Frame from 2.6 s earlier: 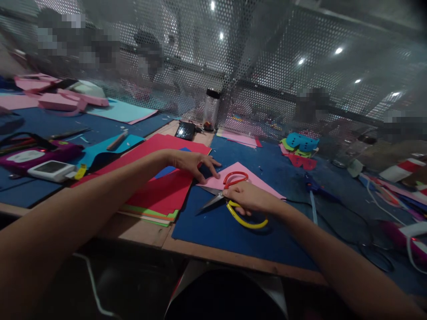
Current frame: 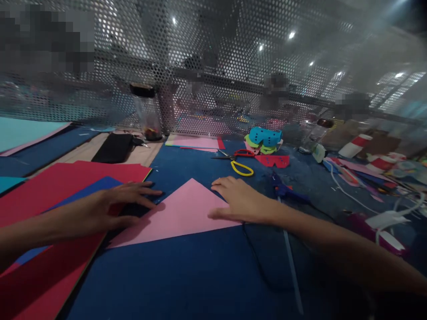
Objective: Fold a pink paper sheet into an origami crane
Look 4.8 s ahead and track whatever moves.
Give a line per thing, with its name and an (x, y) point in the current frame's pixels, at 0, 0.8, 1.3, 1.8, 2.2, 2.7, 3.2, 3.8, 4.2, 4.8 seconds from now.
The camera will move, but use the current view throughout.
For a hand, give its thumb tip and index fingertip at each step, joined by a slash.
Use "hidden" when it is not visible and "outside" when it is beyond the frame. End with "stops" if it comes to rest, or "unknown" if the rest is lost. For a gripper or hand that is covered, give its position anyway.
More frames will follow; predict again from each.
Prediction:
pink paper triangle: (189, 212) (189, 212) (192, 203) (191, 183) (200, 156) (150, 143) (94, 180) stops
left hand: (139, 217)/(159, 207) (157, 224)/(172, 200) (158, 218)/(170, 191) (151, 195)/(155, 184) (146, 191)/(152, 180) (155, 199)/(161, 200) (157, 212)/(171, 206) unknown
right hand: (208, 214)/(210, 191) (209, 219)/(208, 195) (213, 202)/(210, 196) (223, 183)/(219, 170) (233, 153)/(233, 155) (179, 140)/(179, 144) (220, 175)/(215, 173) (230, 191)/(224, 187) (234, 187)/(227, 187) (226, 233)/(216, 212)

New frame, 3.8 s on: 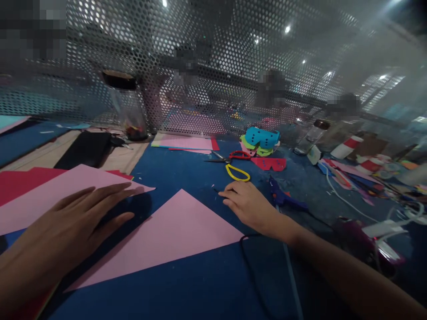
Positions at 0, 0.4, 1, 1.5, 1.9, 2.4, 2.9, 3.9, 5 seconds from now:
pink paper triangle: (175, 233) (175, 233) (175, 233) (185, 247) (215, 192) (238, 190) (238, 194) (233, 197) (232, 198)
right hand: (225, 201)/(218, 196) (229, 196)/(222, 195) (222, 256)/(209, 230) (225, 254)/(221, 245) (259, 195)/(255, 195) (278, 189)/(270, 193) (276, 192)/(269, 198) (273, 194)/(267, 199) (269, 195)/(265, 198)

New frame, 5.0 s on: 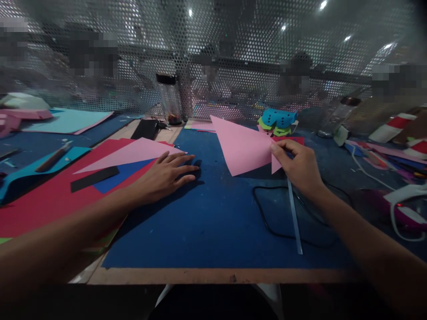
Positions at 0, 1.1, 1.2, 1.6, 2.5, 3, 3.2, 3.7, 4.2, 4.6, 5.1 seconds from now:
pink paper triangle: (243, 149) (242, 150) (241, 150) (244, 143) (231, 159) (217, 187) (216, 199) (227, 207) stops
left hand: (195, 178)/(200, 169) (195, 176)/(199, 166) (194, 175)/(198, 169) (190, 168)/(193, 165) (192, 174)/(198, 173) (193, 172)/(197, 171) (193, 172)/(196, 173) (193, 171)/(197, 174) (197, 169)/(194, 175) (195, 166)/(196, 169) (195, 165)/(195, 170)
right hand: (272, 146)/(270, 152) (270, 147)/(267, 152) (270, 147)/(268, 153) (274, 147)/(272, 150) (270, 154)/(266, 154) (253, 182)/(247, 180) (243, 205)/(240, 199) (248, 196)/(246, 194) (244, 195)/(244, 193) stops

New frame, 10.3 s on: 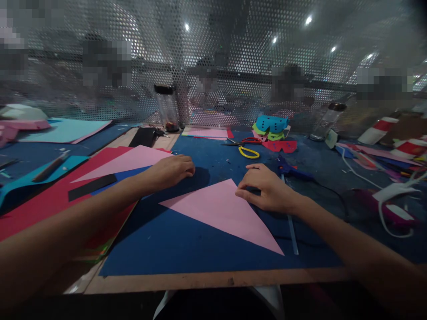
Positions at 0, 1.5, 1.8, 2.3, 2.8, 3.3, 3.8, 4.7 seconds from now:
left hand: (191, 171)/(190, 176) (188, 175)/(189, 176) (192, 171)/(194, 167) (203, 170)/(201, 169) (201, 171)/(200, 165) (205, 173)/(206, 171) (203, 170)/(202, 171) (199, 163)/(197, 168)
right hand: (237, 194)/(239, 195) (237, 195)/(239, 195) (237, 193)/(240, 194) (222, 173)/(220, 175) (203, 170)/(200, 170) (206, 166)/(207, 166) (205, 164)/(205, 166) (248, 151)/(249, 151)

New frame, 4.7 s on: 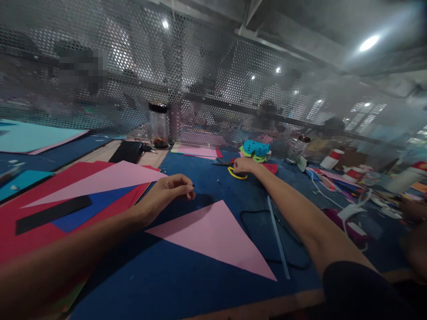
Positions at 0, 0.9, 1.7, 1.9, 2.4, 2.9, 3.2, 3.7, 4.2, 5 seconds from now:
scissors with red and yellow handles: (233, 167) (235, 167) (233, 181) (234, 182) (249, 172) (235, 180) (232, 181) stops
left hand: (195, 186)/(192, 190) (211, 183)/(206, 185) (216, 190)/(209, 192) (217, 189)/(209, 191) (209, 181)/(205, 184) (220, 197)/(216, 200) stops
right hand: (237, 172)/(237, 171) (237, 169)/(242, 177) (222, 174)/(218, 189) (222, 179)/(212, 192) (230, 180)/(226, 179) (220, 194)/(219, 187) (220, 195)/(218, 188) (221, 196)/(217, 188) (220, 196)/(218, 189) (221, 194)/(220, 186)

